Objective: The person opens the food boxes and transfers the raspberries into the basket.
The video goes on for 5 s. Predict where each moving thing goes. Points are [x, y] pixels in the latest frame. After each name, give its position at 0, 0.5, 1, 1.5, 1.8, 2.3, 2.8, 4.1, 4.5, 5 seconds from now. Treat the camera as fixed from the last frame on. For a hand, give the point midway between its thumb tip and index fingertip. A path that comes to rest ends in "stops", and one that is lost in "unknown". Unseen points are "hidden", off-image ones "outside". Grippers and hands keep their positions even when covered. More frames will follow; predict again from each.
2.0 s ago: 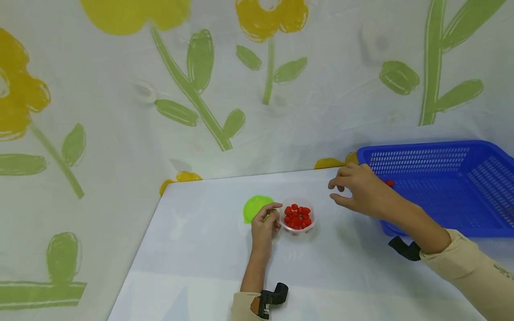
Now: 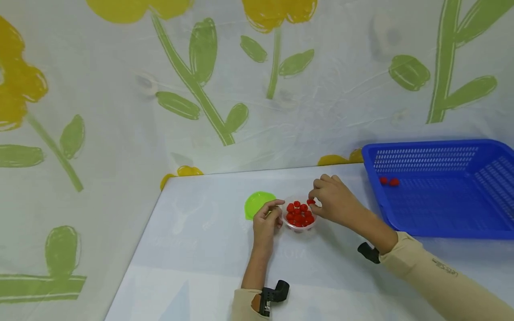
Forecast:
red raspberry: [311, 202] [338, 188] [364, 177] [382, 169] [391, 165] [403, 160] [404, 160] [405, 180] [409, 182] [411, 183]
right hand: [311, 206] [337, 194] [364, 185] [382, 177] [391, 173] [403, 166] [404, 163] [406, 181] [408, 181] [397, 172]

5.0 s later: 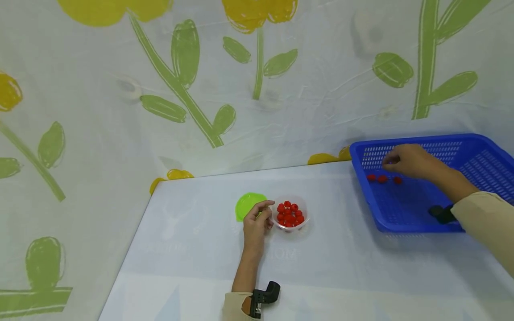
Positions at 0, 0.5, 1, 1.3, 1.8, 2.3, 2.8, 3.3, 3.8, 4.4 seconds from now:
red raspberry: hidden hidden hidden hidden hidden hidden hidden [293, 209] [307, 199] [335, 190]
right hand: [384, 169] [362, 174] [334, 190] [316, 199] [295, 214] [288, 220] [288, 222] [291, 215] [308, 205] [339, 196]

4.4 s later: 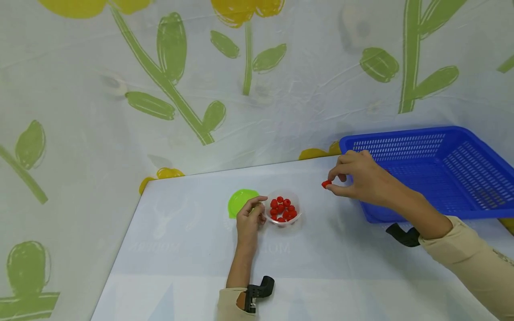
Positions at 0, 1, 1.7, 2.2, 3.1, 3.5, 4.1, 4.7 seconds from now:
red raspberry: [326, 184] [366, 162] [383, 151] [386, 156] [394, 167] [395, 169] [396, 173] [396, 173]
right hand: [330, 190] [368, 167] [385, 155] [389, 157] [398, 167] unknown

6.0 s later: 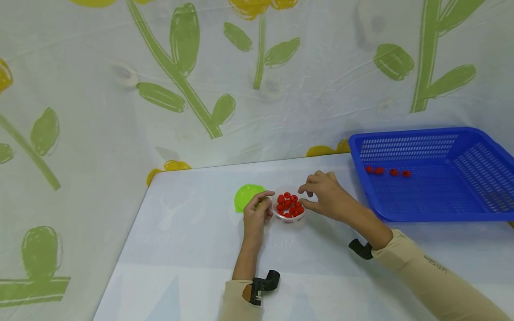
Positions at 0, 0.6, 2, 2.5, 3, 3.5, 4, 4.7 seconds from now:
red raspberry: hidden [287, 198] [294, 193] [312, 189] [347, 181] [381, 174] [413, 167] [431, 158]
right hand: [298, 201] [286, 203] [294, 198] [313, 194] [348, 188] [383, 182] [414, 175] [436, 164]

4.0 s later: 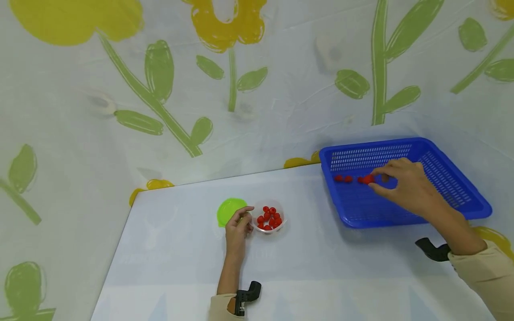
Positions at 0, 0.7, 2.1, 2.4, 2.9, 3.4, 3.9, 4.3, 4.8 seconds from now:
red raspberry: [368, 179] [385, 170] [381, 161] [375, 167] [362, 170] [359, 172] stops
right hand: [371, 184] [390, 173] [385, 164] [377, 171] [365, 174] [363, 174] [360, 168] [336, 173] [302, 190]

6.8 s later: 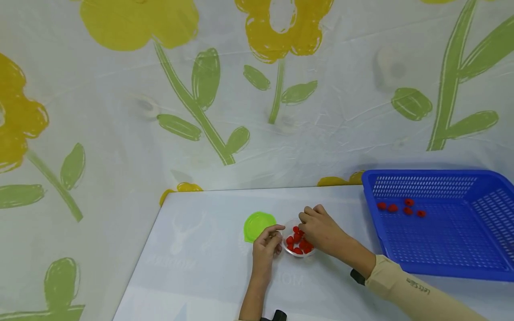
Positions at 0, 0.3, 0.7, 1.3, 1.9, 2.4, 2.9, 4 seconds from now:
red raspberry: hidden hidden hidden [319, 223] [361, 196] [386, 185] [397, 185] [399, 194]
right hand: [303, 232] [303, 231] [305, 231] [320, 228] [363, 203] [388, 191] [399, 189] [399, 198]

